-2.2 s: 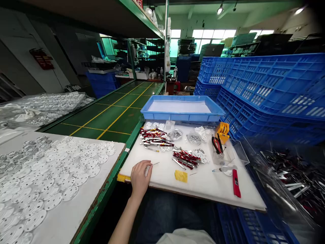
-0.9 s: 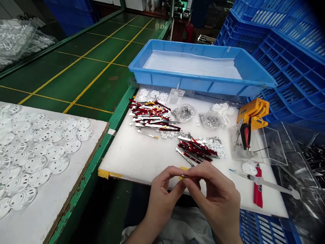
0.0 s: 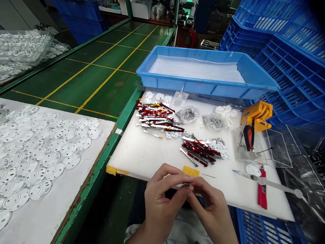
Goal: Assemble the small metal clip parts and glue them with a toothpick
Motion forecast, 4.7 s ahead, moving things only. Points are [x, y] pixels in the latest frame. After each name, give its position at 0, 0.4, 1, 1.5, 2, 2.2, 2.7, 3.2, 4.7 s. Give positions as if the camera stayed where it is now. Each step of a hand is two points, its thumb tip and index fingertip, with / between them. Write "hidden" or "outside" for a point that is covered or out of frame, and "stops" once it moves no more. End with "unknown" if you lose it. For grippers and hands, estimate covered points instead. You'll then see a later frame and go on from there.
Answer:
slim silver metal clip: [186, 184] [188, 193] [199, 209] [203, 205] [201, 203] [201, 205] [200, 202] [201, 203] [189, 176]
wooden toothpick: [209, 176] [209, 176] [209, 176] [209, 176] [209, 176] [209, 176] [209, 176] [209, 176] [218, 174]
left hand: [192, 183]/[195, 180] [200, 196]/[208, 186] [206, 203]/[200, 200] [211, 206]/[200, 206] [206, 204]/[200, 201] [206, 207]/[200, 205] [211, 207]/[203, 206] [212, 208]/[202, 204] [188, 173]/[188, 178]
right hand: [184, 188]/[178, 189] [180, 193]/[178, 203] [200, 207]/[188, 219] [207, 205]/[201, 199] [206, 206]/[203, 197] [208, 208]/[204, 198] [204, 201]/[197, 195] [205, 203]/[198, 195] [220, 175]/[218, 176]

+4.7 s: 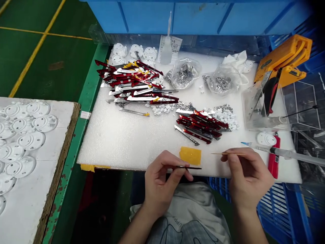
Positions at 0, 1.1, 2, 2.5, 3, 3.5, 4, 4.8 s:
slim silver metal clip: [187, 167] [185, 167] [198, 183] [200, 190] [201, 194] [200, 193] stops
wooden toothpick: [225, 154] [204, 155] [247, 179] [240, 189] [243, 195] [237, 193] [237, 192] [235, 191]
left hand: [186, 164]/[186, 169] [186, 163]/[187, 169] [200, 183]/[202, 186] [205, 191]/[207, 193] [204, 195]/[211, 195] [205, 195]/[209, 197] [203, 196]/[208, 195] [203, 193]/[207, 195]
right hand: [227, 153]/[225, 155] [206, 154]/[203, 155] [245, 170]/[242, 177] [230, 185]/[235, 183] [236, 191]/[236, 188] [233, 193]/[230, 189] [233, 192]/[230, 190] [229, 192]/[228, 189]

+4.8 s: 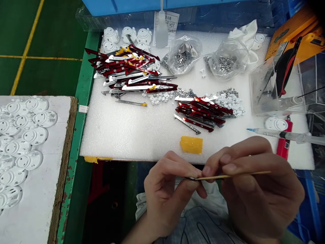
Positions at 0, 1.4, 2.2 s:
slim silver metal clip: [196, 178] [191, 162] [211, 169]
wooden toothpick: [233, 176] [224, 139] [228, 139]
left hand: [200, 180]/[204, 182] [191, 160]/[195, 165] [199, 161]/[202, 165]
right hand: [229, 178]/[227, 175] [221, 142]/[217, 144] outside

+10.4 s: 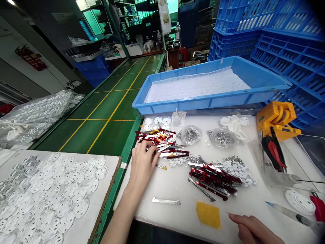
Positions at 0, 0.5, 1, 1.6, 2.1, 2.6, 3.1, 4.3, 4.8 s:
slim dark red metal clip: hidden [151, 158] [175, 184] [202, 226] [207, 240] outside outside [202, 242] [192, 242]
left hand: [157, 150]/[158, 150] [146, 156]/[148, 160] [157, 186]/[157, 189] [185, 221]/[184, 217] [186, 236]/[195, 228] [186, 238]/[197, 233] [187, 240]/[197, 235] [200, 242]/[198, 234] [193, 241]/[191, 242]

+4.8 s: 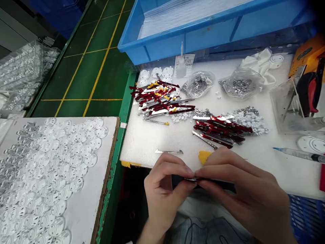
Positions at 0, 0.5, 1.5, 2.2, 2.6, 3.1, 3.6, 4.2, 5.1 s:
slim dark red metal clip: [196, 179] [202, 182] [210, 176] [213, 185] [215, 187] [214, 185] [209, 172] [215, 162] [208, 172]
clear syringe with blue tip: [311, 157] [311, 157] [311, 157] [311, 157] [311, 157] [311, 157] [311, 157] outside outside
left hand: [197, 178]/[194, 179] [212, 180]/[203, 184] [206, 178]/[209, 183] [218, 184]/[218, 186] [219, 188]/[221, 187] [216, 187]/[220, 187] [208, 170]/[212, 173] [207, 159]/[210, 163] [206, 171]/[209, 174]
right hand: [199, 174]/[196, 180] [201, 177]/[197, 182] [229, 187]/[230, 193] [219, 181]/[216, 185] [219, 180]/[216, 185] [216, 180]/[216, 184] [226, 178]/[222, 179] [294, 155]/[314, 146] [243, 157]/[241, 160]

